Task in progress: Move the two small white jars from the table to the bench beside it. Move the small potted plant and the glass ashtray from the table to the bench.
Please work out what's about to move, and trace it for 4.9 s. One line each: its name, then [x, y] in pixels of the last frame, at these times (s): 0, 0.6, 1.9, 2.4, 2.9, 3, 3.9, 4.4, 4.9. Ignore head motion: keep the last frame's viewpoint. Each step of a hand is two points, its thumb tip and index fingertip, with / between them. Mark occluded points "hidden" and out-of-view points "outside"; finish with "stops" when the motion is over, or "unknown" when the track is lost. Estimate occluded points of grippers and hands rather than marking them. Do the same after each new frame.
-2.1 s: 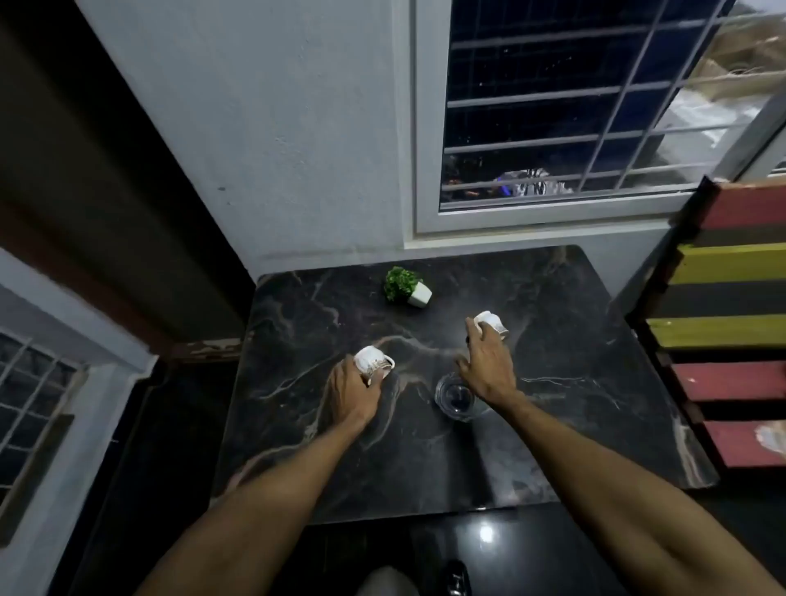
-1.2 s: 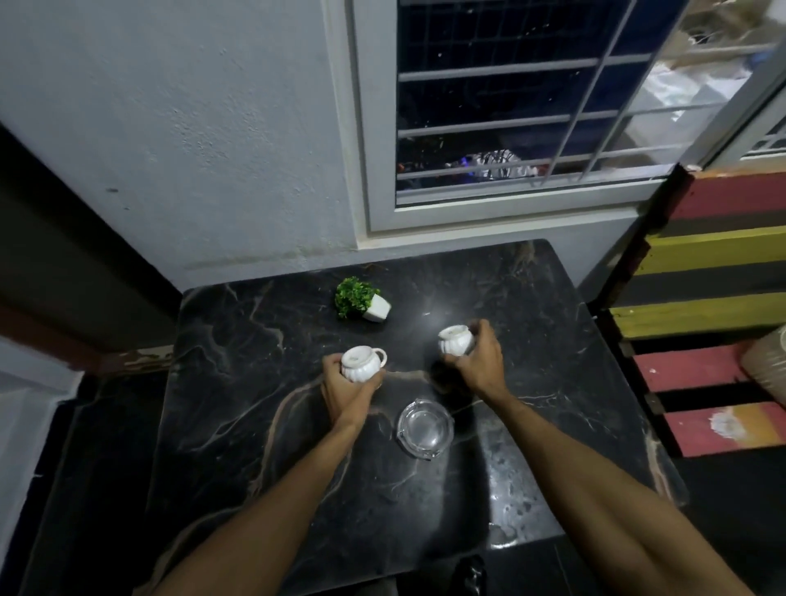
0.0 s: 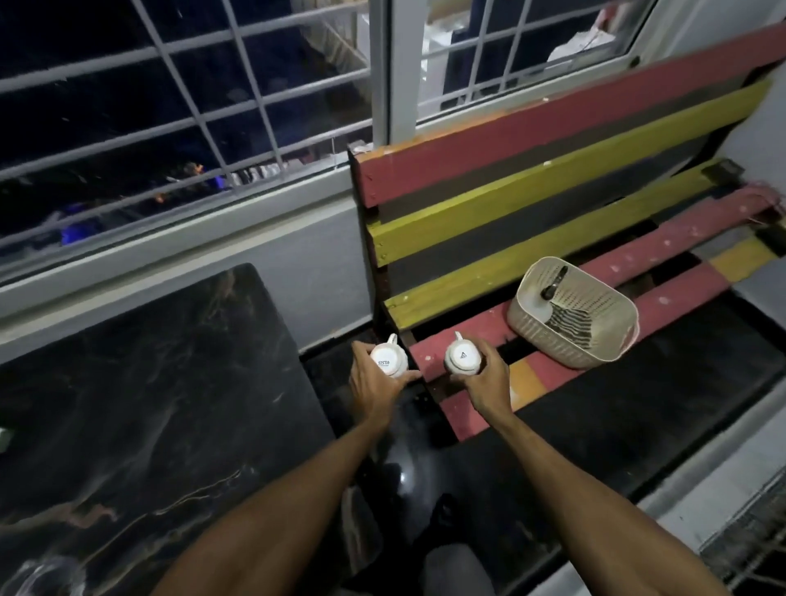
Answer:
small white jar with handle: [388, 359] [437, 340] stops
small white jar with handle: [463, 356] [480, 334] stops
small green plant in white pot: [4, 439] [4, 439] [4, 439] [4, 439] outside outside [226, 390] [452, 387] [471, 395]
clear glass ashtray: [47, 579] [47, 579] [47, 579] [45, 595] [59, 518] [67, 504] [319, 423] [514, 392] [510, 387]
left hand: [425, 372]/[378, 354] [464, 343]/[429, 338] [77, 478]/[61, 466] outside outside outside [234, 430]/[214, 406] [474, 403]/[456, 390] [486, 404]/[473, 391]
right hand: [449, 382]/[464, 347] [472, 342]/[478, 328] [171, 488]/[172, 460] [33, 589]/[39, 572] [57, 506]/[54, 504] [65, 494]/[63, 487] [333, 427]/[336, 428] [538, 398]/[534, 394] [528, 390]/[527, 387]

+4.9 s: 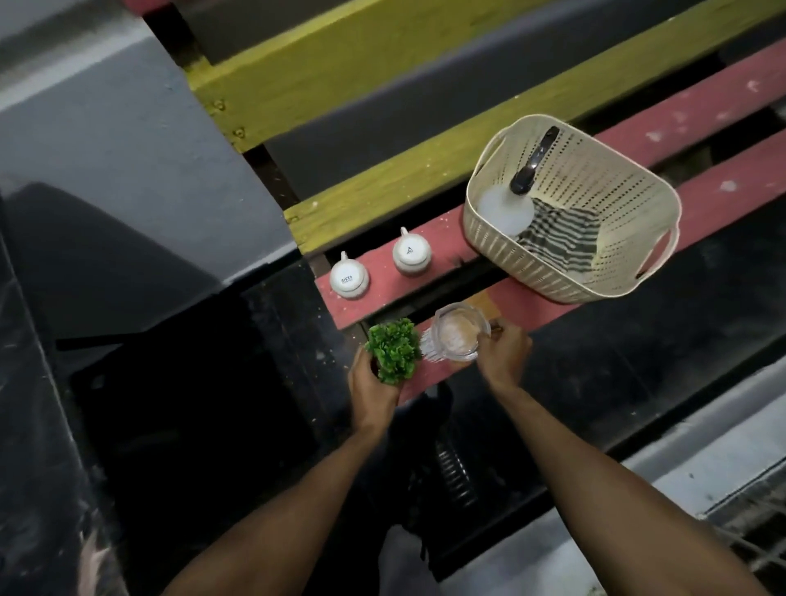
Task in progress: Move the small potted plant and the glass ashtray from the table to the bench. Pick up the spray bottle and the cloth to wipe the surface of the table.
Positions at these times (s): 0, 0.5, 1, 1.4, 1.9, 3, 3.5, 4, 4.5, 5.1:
white spray bottle with black nozzle: [512, 199] [512, 199] [512, 199] [512, 199] [527, 191] outside outside outside outside outside
black and white striped cloth: [562, 236] [562, 236] [562, 236] [562, 236] [545, 228] outside outside outside outside outside
left hand: [411, 364]/[394, 346] [421, 405]/[371, 340] [431, 332]/[392, 254] [540, 204]/[508, 151] [532, 197]/[526, 183] outside outside outside outside outside
right hand: [483, 340]/[482, 334] [479, 341]/[494, 323] [521, 321]/[557, 287] [576, 233]/[597, 203] [536, 235]/[544, 211] outside outside outside outside outside

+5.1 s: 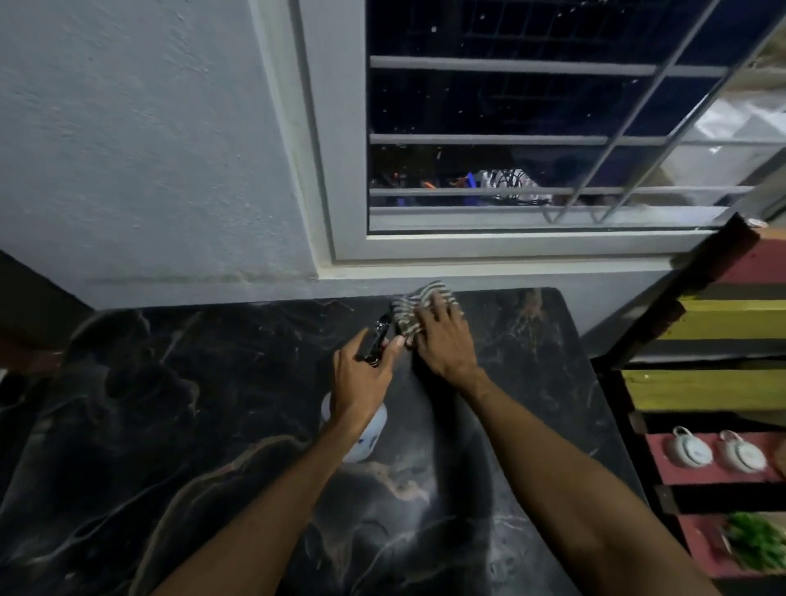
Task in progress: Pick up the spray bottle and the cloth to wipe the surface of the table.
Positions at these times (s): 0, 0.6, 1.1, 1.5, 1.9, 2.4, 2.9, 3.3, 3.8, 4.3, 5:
white spray bottle with black nozzle: [359, 408] [459, 383] [460, 461] [420, 570] outside outside outside outside outside outside outside
black and white striped cloth: [424, 310] [524, 309] [502, 393] [535, 405] [456, 455] [432, 540] [596, 562] [490, 592] outside outside outside
left hand: [398, 337]/[388, 350] [492, 320]/[478, 339] [499, 388]/[479, 404] [470, 479]/[447, 500] [400, 566]/outside outside outside outside outside outside outside
right hand: [423, 334]/[425, 304] [534, 337]/[525, 306] [517, 425]/[500, 393] [537, 435]/[533, 406] [448, 492]/[445, 451] [458, 590]/[432, 539] outside/[587, 562] outside/[489, 589] outside outside outside

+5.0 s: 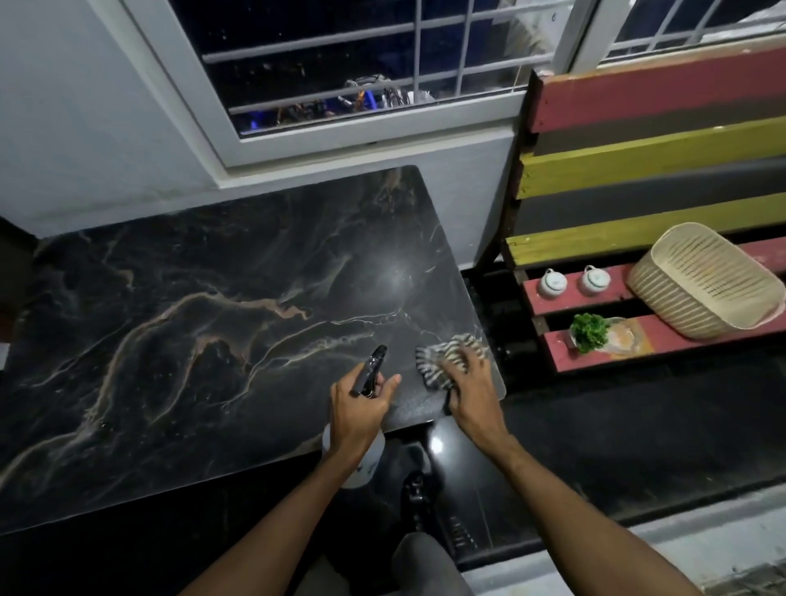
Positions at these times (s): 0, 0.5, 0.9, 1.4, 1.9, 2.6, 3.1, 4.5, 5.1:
white spray bottle with black nozzle: [356, 434] [350, 389] [290, 352] [232, 313] [241, 278] [139, 303] [18, 318] [105, 319] [16, 400]
black and white striped cloth: [447, 361] [430, 318] [341, 294] [347, 231] [291, 223] [241, 215] [141, 235] [224, 222] [133, 264]
left hand: [396, 377]/[381, 389] [384, 327]/[368, 347] [321, 294]/[306, 309] [265, 262]/[249, 276] [270, 231]/[256, 243] [155, 241]/[148, 259] [30, 252]/[31, 268] [130, 261]/[119, 274] [33, 325]/[33, 347]
right hand: [460, 389]/[442, 358] [426, 349]/[412, 316] [359, 311]/[335, 288] [346, 255]/[344, 233] [305, 238]/[286, 221] [241, 230]/[237, 216] [142, 255]/[134, 235] [229, 247]/[219, 226] [130, 289]/[120, 268]

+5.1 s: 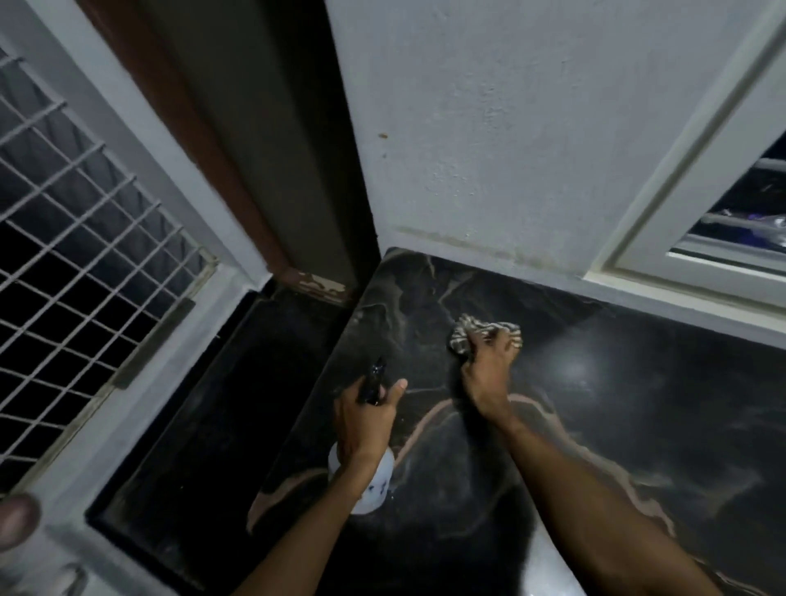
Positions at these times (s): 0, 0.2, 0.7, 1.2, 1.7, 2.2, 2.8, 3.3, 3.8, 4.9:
white spray bottle with black nozzle: [364, 456] [311, 449] [271, 456] [309, 566] outside outside outside outside outside outside
black and white striped cloth: [484, 337] [418, 330] [351, 355] [498, 428] [391, 416] [276, 512] [497, 545] outside [402, 592] [463, 472]
left hand: [402, 378]/[393, 400] [350, 377]/[340, 396] [320, 392]/[311, 403] [367, 486]/[353, 515] [303, 540]/[295, 537] [262, 580]/[263, 593] outside outside outside [414, 515]/[402, 537]
right hand: [470, 362]/[466, 331] [414, 350]/[406, 327] [352, 384]/[345, 356] [488, 470]/[485, 419] [388, 443]/[379, 408] [290, 556]/[262, 533] outside/[479, 537] outside outside/[393, 581] [467, 512]/[451, 461]

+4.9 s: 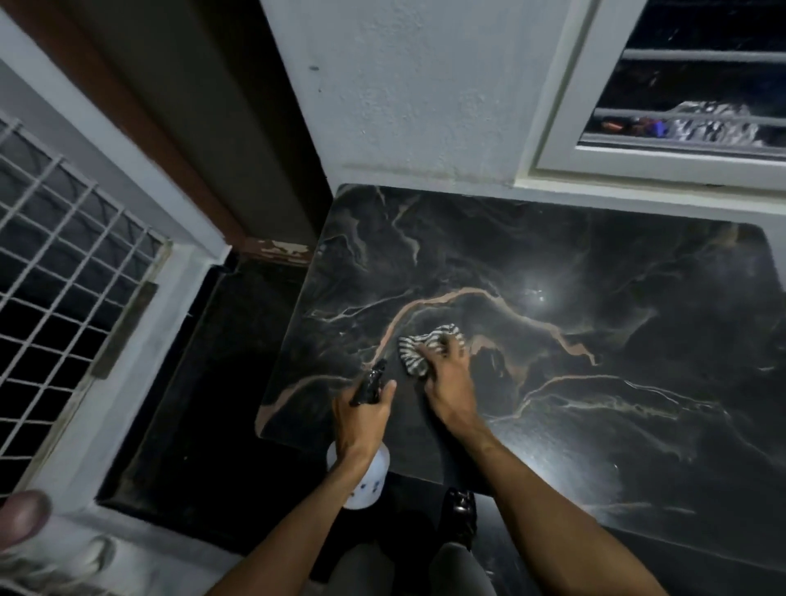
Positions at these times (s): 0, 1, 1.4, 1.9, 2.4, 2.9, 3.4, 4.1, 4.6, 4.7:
white spray bottle with black nozzle: [361, 453] [197, 383] [222, 354] [248, 294] [264, 265] [285, 313] [434, 312] [408, 270] [367, 343] [361, 371]
black and white striped cloth: [430, 349] [278, 326] [295, 295] [342, 222] [363, 189] [404, 294] [520, 289] [475, 215] [506, 307] [472, 345]
left hand: [393, 380]/[386, 397] [231, 324]/[222, 342] [258, 300]/[250, 317] [287, 253]/[266, 266] [297, 223]/[283, 236] [331, 265]/[312, 284] [483, 269]/[465, 284] [444, 224]/[430, 242] [411, 293]/[394, 310] [408, 319]/[389, 337]
right hand: [437, 378]/[419, 344] [280, 347]/[271, 327] [303, 313]/[290, 295] [339, 240]/[336, 218] [361, 204]/[361, 184] [412, 313]/[400, 291] [524, 314]/[516, 284] [471, 238]/[462, 215] [502, 338]/[495, 307] [473, 378]/[460, 341]

